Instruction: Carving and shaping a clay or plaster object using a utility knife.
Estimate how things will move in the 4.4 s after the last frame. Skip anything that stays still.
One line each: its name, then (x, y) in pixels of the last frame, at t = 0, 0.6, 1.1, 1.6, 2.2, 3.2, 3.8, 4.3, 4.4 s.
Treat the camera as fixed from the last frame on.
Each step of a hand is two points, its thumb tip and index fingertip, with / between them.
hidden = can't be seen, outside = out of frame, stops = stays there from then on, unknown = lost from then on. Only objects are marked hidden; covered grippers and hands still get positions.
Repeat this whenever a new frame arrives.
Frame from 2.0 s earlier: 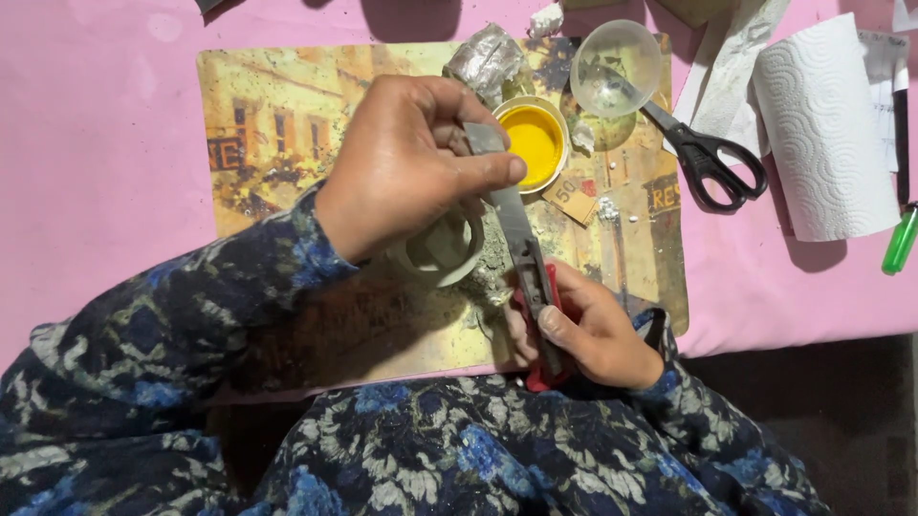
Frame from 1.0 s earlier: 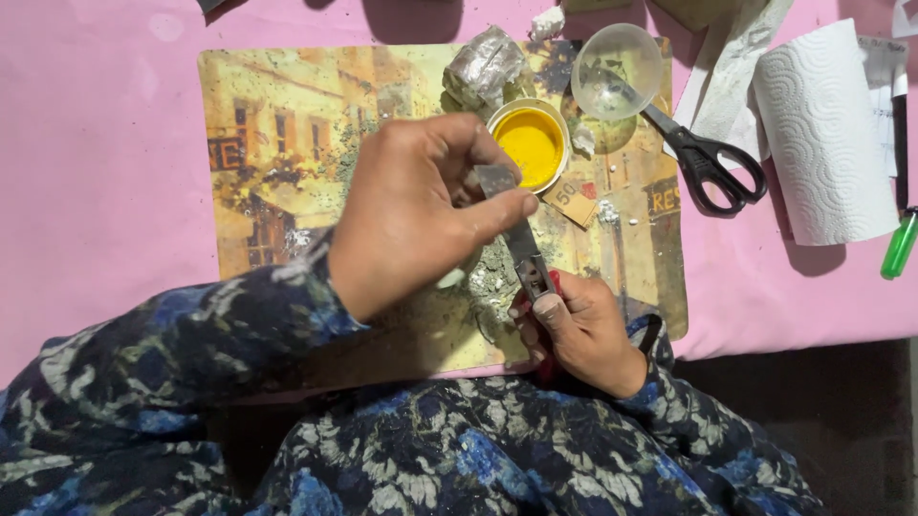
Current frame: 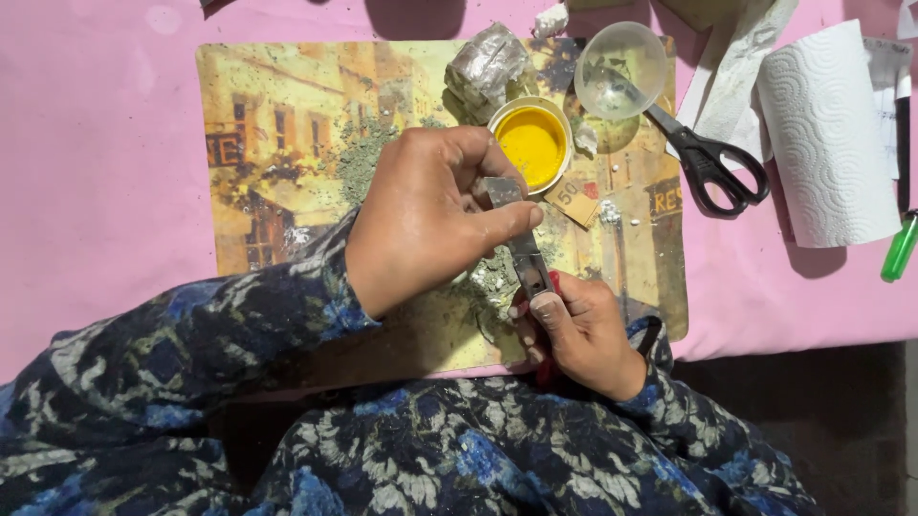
metal snap-off blade: (512, 218) (513, 216) (515, 209) (514, 208) (514, 203) (533, 226) (524, 212) (531, 220) (531, 228)
left hand: (536, 213)/(509, 193) (531, 207)/(513, 184) (537, 200)/(511, 176) (537, 203)/(513, 179) (536, 195)/(511, 173) (554, 257)/(529, 238) (547, 239)/(530, 221) (551, 242)/(541, 211) (554, 254)/(542, 216)
right hand: (538, 294)/(520, 313) (535, 298)/(517, 301) (543, 290)/(521, 302) (542, 293)/(516, 300) (556, 294)/(516, 298) (549, 299)/(533, 296) (549, 295)/(527, 278) (552, 292)/(531, 289) (550, 298)/(532, 276)

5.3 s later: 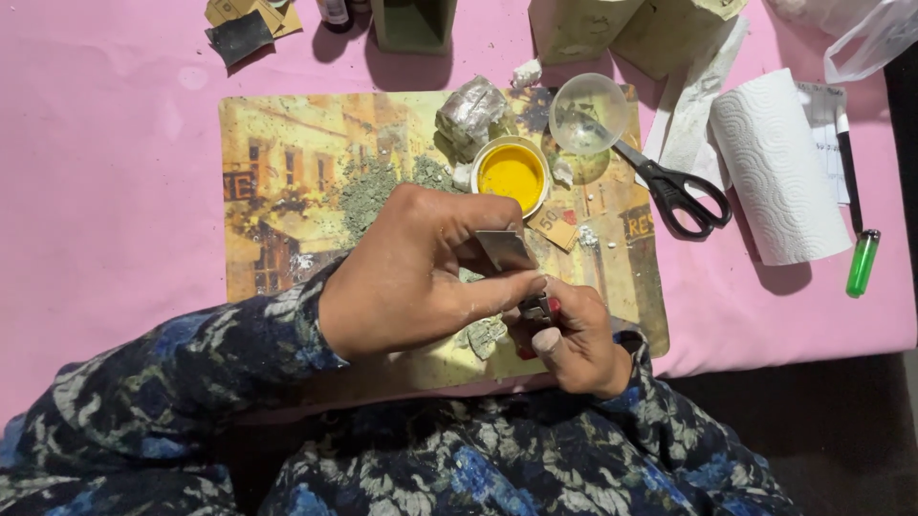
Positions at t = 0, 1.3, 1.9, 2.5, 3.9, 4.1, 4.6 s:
red utility knife handle: (534, 318) (529, 320) (525, 321) (520, 334) stops
metal snap-off blade: (509, 257) (495, 226) (496, 224) (504, 246) (512, 277) (510, 290) (507, 278)
left hand: (531, 281)/(526, 255) (518, 248)/(521, 226) (517, 249)/(510, 230) (515, 262)/(508, 245) (525, 298)/(501, 286) (527, 305)/(504, 289) (524, 295)/(505, 277)
right hand: (539, 321)/(512, 295) (527, 301)/(510, 311) (533, 280)/(510, 321) (511, 329)/(497, 311) (553, 321)/(509, 328) (550, 332)/(508, 293) (532, 330)/(507, 290)

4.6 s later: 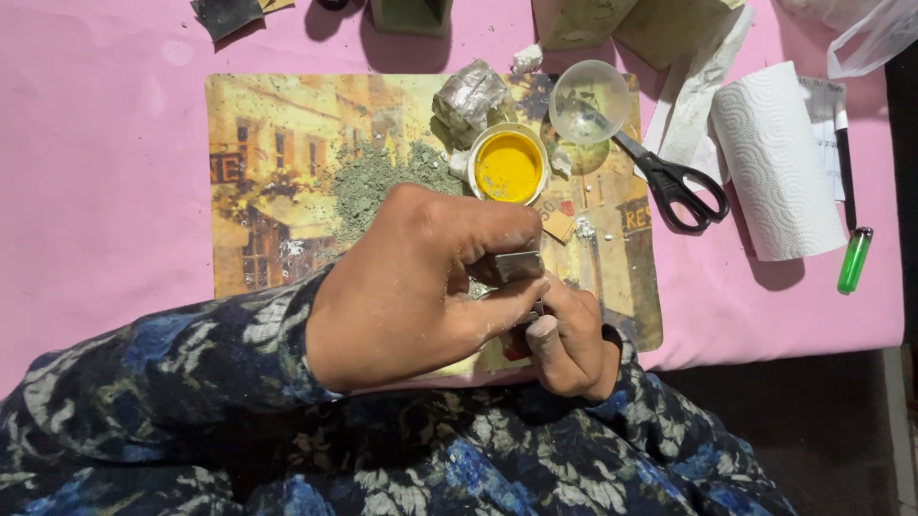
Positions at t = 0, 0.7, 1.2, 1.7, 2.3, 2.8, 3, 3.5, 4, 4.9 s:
red utility knife handle: (522, 333) (523, 319) (515, 328) (512, 326) (531, 287) (524, 298) (512, 280) (476, 282) (448, 339) (419, 337)
metal snap-off blade: (521, 269) (502, 234) (496, 223) (479, 204) (562, 252) (569, 288) (550, 274) (624, 245) (574, 290) (541, 323)
left hand: (538, 288)/(519, 268) (519, 257)/(507, 231) (517, 258)/(491, 246) (495, 233)/(483, 223) (539, 274)/(522, 266) (553, 287)/(540, 292) (547, 275)/(530, 275) (508, 312)/(502, 288) (451, 354)/(461, 355) (428, 351)/(427, 351)
right hand: (539, 323)/(512, 281) (535, 300)/(504, 326) (523, 301)/(494, 311) (500, 346)/(483, 307) (537, 273)/(542, 256) (586, 251)/(573, 219) (606, 264)/(583, 240) (649, 248)/(645, 232) (594, 287)/(590, 281) (558, 321)/(553, 318)

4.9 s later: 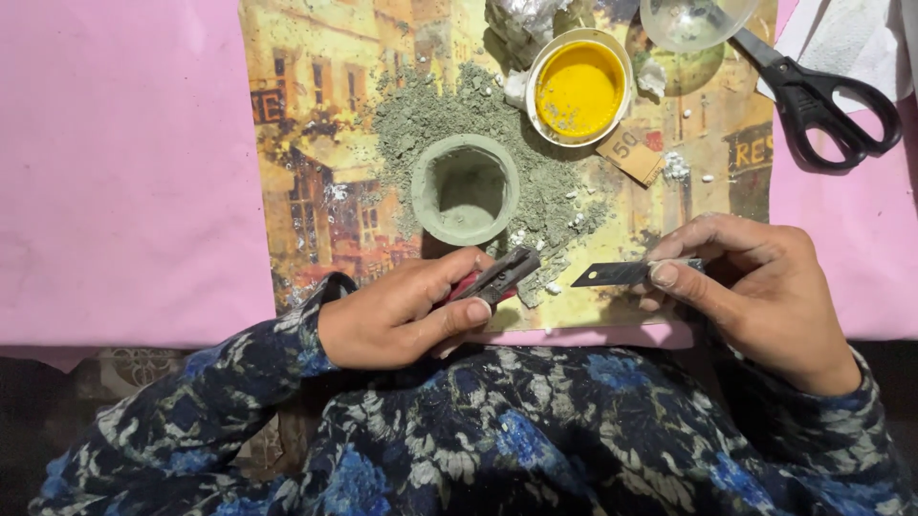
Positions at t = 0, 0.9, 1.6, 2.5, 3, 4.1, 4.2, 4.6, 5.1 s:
red utility knife handle: (480, 290) (476, 317) (481, 311) (484, 313) (478, 305) (477, 304) (476, 304) (478, 305) (469, 300)
metal snap-off blade: (638, 272) (627, 282) (627, 278) (607, 263) (611, 280) (581, 289) (580, 295) (578, 256) (584, 248)
left hand: (488, 308)/(490, 304) (485, 324)/(481, 341) (479, 331)/(498, 307) (493, 326)/(501, 341) (491, 319)/(501, 333) (494, 318)/(496, 309) (494, 320)/(489, 311) (495, 319)/(513, 307) (513, 300)/(486, 313)
right hand: (661, 272)/(655, 266) (638, 289)/(633, 276) (652, 288)/(655, 257) (610, 259)/(615, 238) (605, 270)/(627, 261) (561, 274)/(590, 266) (567, 293)/(597, 284) (566, 259)/(581, 244) (565, 259)/(553, 246)

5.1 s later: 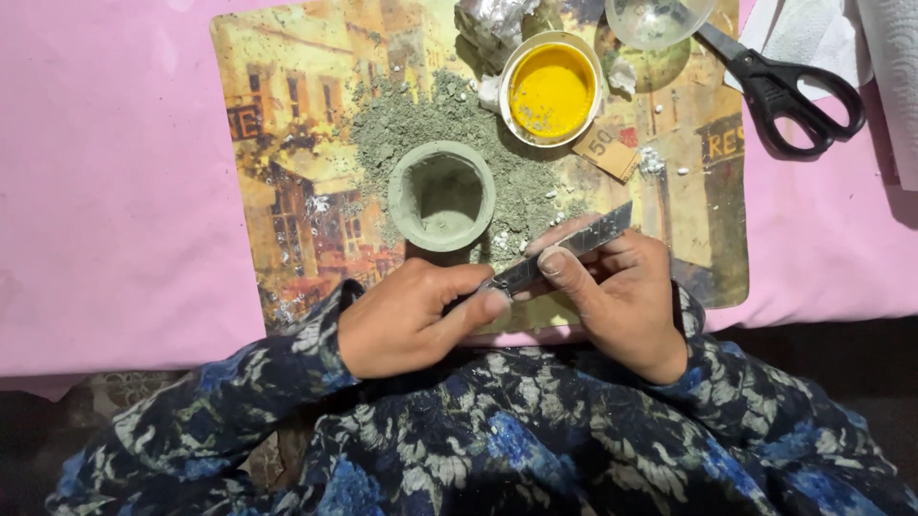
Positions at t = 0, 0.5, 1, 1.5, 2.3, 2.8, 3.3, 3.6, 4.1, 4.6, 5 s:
red utility knife handle: (459, 302) (462, 279) (510, 250) (648, 245) (701, 258) (737, 267) (738, 253) (728, 240) (725, 240) (732, 239) (736, 228)
metal snap-off blade: (568, 247) (544, 180) (471, 50) (589, 90) (591, 229) hidden hidden hidden hidden hidden hidden
gray-green clay pot: (442, 196) (442, 196) (442, 196) (442, 196) (430, 227) (442, 229) (443, 226) (442, 223) (441, 223) (432, 218) (434, 217)
left hand: (501, 301)/(477, 315) (492, 261)/(497, 263) (534, 246)/(551, 168) (472, 281)/(450, 96) (372, 191)/(469, 168) (456, 264)/(458, 154) (467, 257)/(460, 158) (466, 244)/(454, 155) (466, 246)/(452, 153) (458, 240)/(444, 147) (461, 241)/(447, 147)
right hand: (551, 259)/(539, 246) (544, 266)/(531, 253) (534, 285)/(527, 257) (626, 233)/(618, 175) (628, 258)/(621, 228) (531, 240)/(574, 236) (542, 244)/(556, 231) (548, 232)/(554, 228) (521, 252)/(556, 253) (529, 232)/(568, 231) (546, 233)/(546, 234)

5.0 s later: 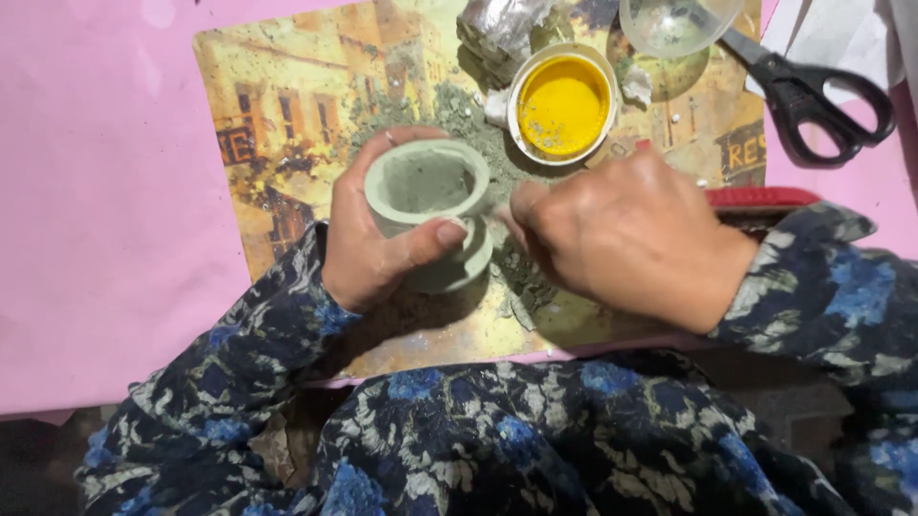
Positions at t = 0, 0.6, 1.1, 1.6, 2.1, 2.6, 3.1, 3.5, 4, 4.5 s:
red utility knife handle: (734, 209) (737, 210) (742, 197) (731, 210) (723, 217) (703, 217) (710, 202) (719, 207) (725, 205) (709, 213)
left hand: (455, 230)/(440, 138) (458, 229)/(443, 144) (446, 223)/(435, 139) (445, 222)/(438, 140) (436, 214)/(434, 139) (433, 222)/(439, 143) (446, 241)/(445, 150) (444, 249)/(446, 144) stops
right hand: (542, 222)/(543, 223) (545, 228)/(550, 221) (518, 211)/(568, 217) (532, 224)/(546, 225) (528, 226)/(546, 227) (508, 225)/(527, 223) (509, 239)/(540, 237) (533, 230)/(535, 231) (540, 228)/(539, 222) (534, 229)/(533, 222)

